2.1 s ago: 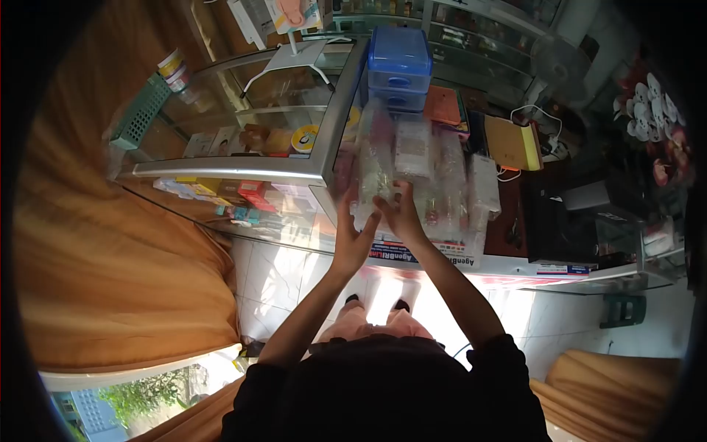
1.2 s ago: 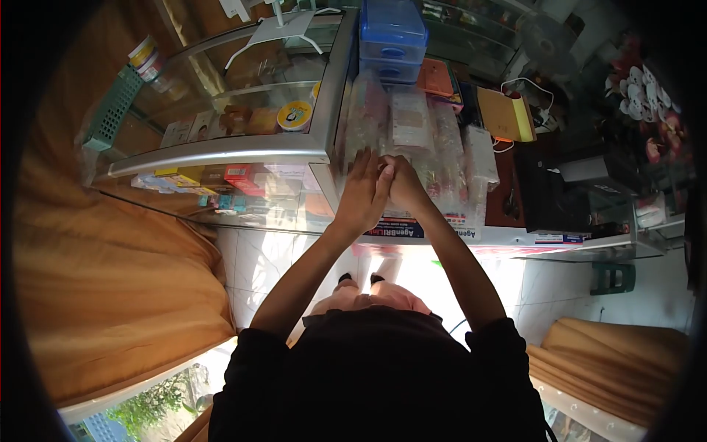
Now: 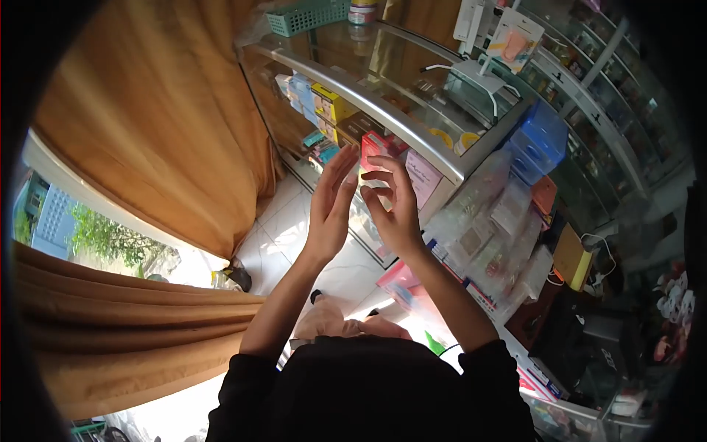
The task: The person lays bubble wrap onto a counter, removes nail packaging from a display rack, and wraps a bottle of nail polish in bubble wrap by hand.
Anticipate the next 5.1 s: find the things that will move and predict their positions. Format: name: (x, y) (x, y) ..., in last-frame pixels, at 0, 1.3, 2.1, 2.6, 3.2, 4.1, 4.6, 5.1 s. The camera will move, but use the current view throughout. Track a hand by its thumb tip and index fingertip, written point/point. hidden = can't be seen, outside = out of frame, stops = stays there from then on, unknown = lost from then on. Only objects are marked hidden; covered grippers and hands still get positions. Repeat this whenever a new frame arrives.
clear bubble wrap sheet: (252, 28) (252, 28) (275, 24) outside outside outside outside outside
left hand: (353, 177)/(347, 146) (219, 29)/(227, 26) (240, 22)/(246, 22) (273, 7)/(276, 8) (281, 0)/outside outside (300, 5)/outside outside
right hand: (362, 190)/(370, 162) (233, 31)/(238, 20) (251, 26)/(251, 25) outside outside (316, 4)/(319, 13) outside outside

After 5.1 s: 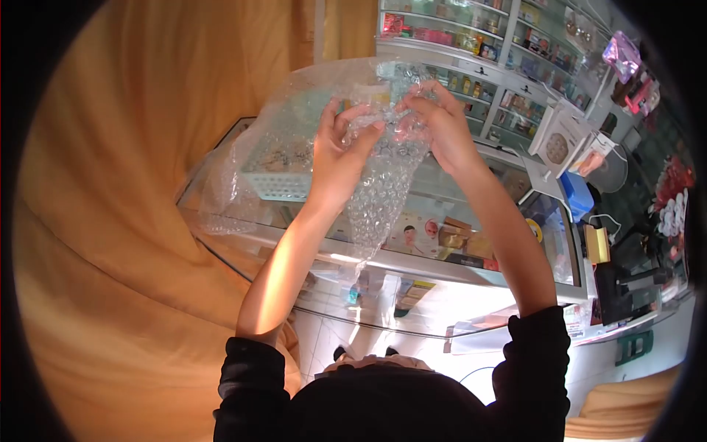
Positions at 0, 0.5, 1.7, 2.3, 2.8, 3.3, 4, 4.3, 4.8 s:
clear bubble wrap sheet: (348, 133) (495, 194) (440, 188) (438, 188) (434, 183) (442, 182) (441, 175) (442, 179) (422, 198)
left hand: (378, 124)/(337, 96) (485, 170)/(491, 139) (429, 170)/(417, 142) (422, 169)/(421, 135) (438, 214)/(435, 170) (440, 187)/(432, 154) (435, 203)/(438, 166) (432, 212)/(441, 169) (432, 184)/(434, 146)
right hand: (407, 98)/(406, 90) (495, 129)/(490, 128) (440, 138)/(450, 113) (427, 124)/(428, 113) (435, 119)/(444, 118) (449, 143)/(451, 131) (448, 189)/(452, 169) (473, 163)/(473, 152) (435, 169)/(436, 158)

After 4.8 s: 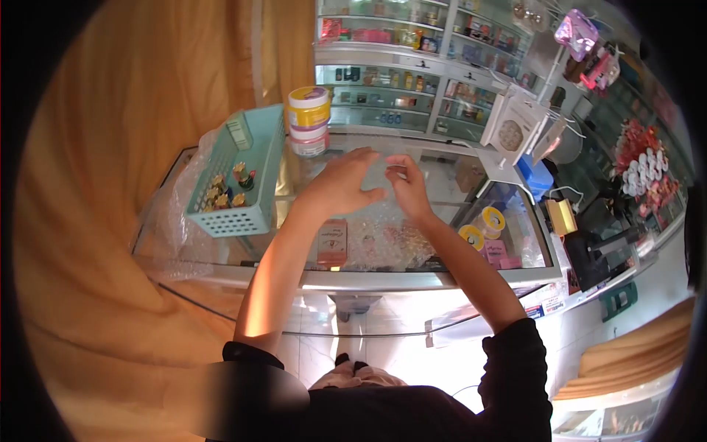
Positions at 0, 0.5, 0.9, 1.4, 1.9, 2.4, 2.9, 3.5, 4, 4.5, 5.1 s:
clear bubble wrap sheet: (387, 215) (387, 215) (387, 215) (375, 199) (375, 186) stops
white box of beige press-on nails: hidden hidden hidden hidden hidden hidden hidden hidden hidden (573, 144) (549, 147)
white rotating wire display rack: (538, 99) (538, 99) (538, 99) (538, 99) (538, 99) (538, 99) (538, 99) (537, 103) (545, 105) (534, 105) (522, 102)
left hand: (383, 195)/(380, 154) (273, 213)/(262, 182) (268, 201)/(257, 170) (371, 248)/(364, 196) (385, 234)/(388, 199) (490, 207)/(487, 172) (561, 175)/(559, 148) (559, 157)/(560, 133) (558, 139)/(556, 126) (537, 107)/(534, 106) (510, 103)/(500, 86)
right hand: (385, 177)/(384, 164) (373, 182)/(375, 167) (355, 188)/(355, 171) (406, 205)/(408, 186) (390, 213)/(390, 200) (491, 191)/(487, 190) (570, 158)/(574, 141) (569, 145)/(573, 128) (548, 150)/(559, 119) (546, 171)/(553, 146) (543, 166)/(548, 158)

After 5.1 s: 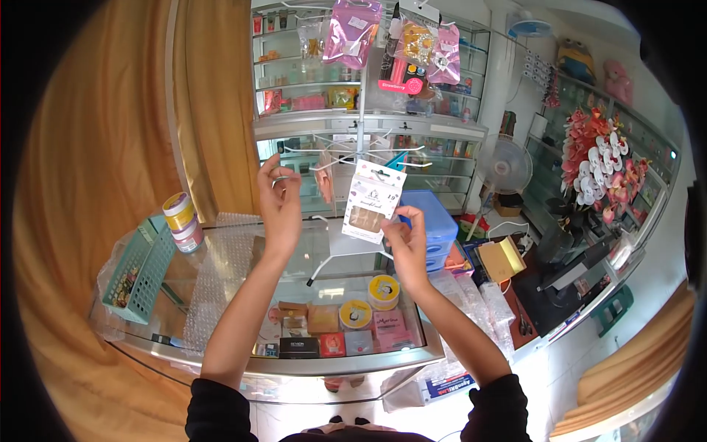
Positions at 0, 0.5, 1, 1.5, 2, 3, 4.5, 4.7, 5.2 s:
white box of beige press-on nails: (372, 202) (370, 209) (368, 217) (309, 267) (278, 296) (299, 297) stops
white box of dark press-on nails: hidden hidden hidden hidden hidden hidden (392, 197) (388, 195) (374, 203)
left hand: (292, 173)/(283, 157) (349, 217)/(341, 191) (350, 216)/(353, 212) (295, 236)/(301, 236) (271, 268)/(264, 265) (394, 225)/(391, 203) (317, 171)/(323, 170) (308, 166)/(315, 166) (295, 157)/(300, 153)
right hand: (382, 226)/(394, 213) (381, 221)/(380, 217) (381, 228)/(379, 223) (327, 264)/(335, 241) (297, 297)/(296, 269) (397, 237)/(401, 213) (410, 221)/(417, 197) (402, 214)/(407, 196) (385, 215)/(385, 209)

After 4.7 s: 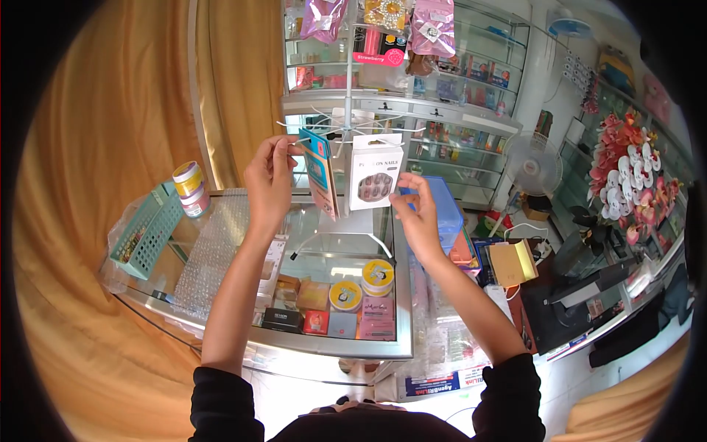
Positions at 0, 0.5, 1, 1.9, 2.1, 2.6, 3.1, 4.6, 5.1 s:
white box of dark press-on nails: (374, 175) (355, 181) (354, 189) (277, 240) (260, 250) (261, 262) stops
left hand: (284, 140)/(295, 140) (278, 131)/(287, 128) (328, 193)/(324, 182) (261, 241)/(265, 234) (245, 242)/(244, 233) (250, 251)/(249, 250) (312, 211)/(309, 202) (276, 131)/(284, 136) (297, 142)/(304, 144)
right hand: (389, 196)/(398, 178) (367, 195)/(370, 189) (369, 202)/(368, 197) (296, 249)/(300, 224) (275, 254)/(284, 227) (277, 273)/(279, 251) (317, 253)/(314, 240) (335, 217)/(337, 168) (350, 216)/(361, 171)

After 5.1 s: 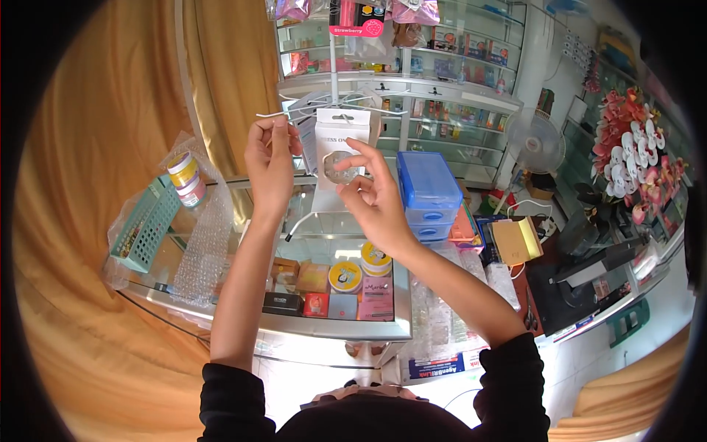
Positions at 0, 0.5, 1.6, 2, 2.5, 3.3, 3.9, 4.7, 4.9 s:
clear bubble wrap sheet: (207, 238) (207, 238) (196, 242) (182, 242) (188, 236) (143, 245) stops
white box of dark press-on nails: (272, 252) (272, 252) (272, 252) (272, 252) (272, 252) (272, 252) (264, 211) (206, 260) (207, 265)
left hand: (280, 120)/(288, 122) (281, 171)/(280, 151) (211, 258)/(219, 221) (210, 260)/(218, 220) (207, 264)/(215, 221) unknown
right hand: (338, 192)/(348, 144) (298, 210)/(301, 164) (211, 265)/(215, 252) (213, 216)/(214, 202) (249, 194)/(259, 184) (244, 248)/(270, 204) (252, 228)/(279, 186) (213, 282)/(206, 238) (215, 286)/(207, 244)

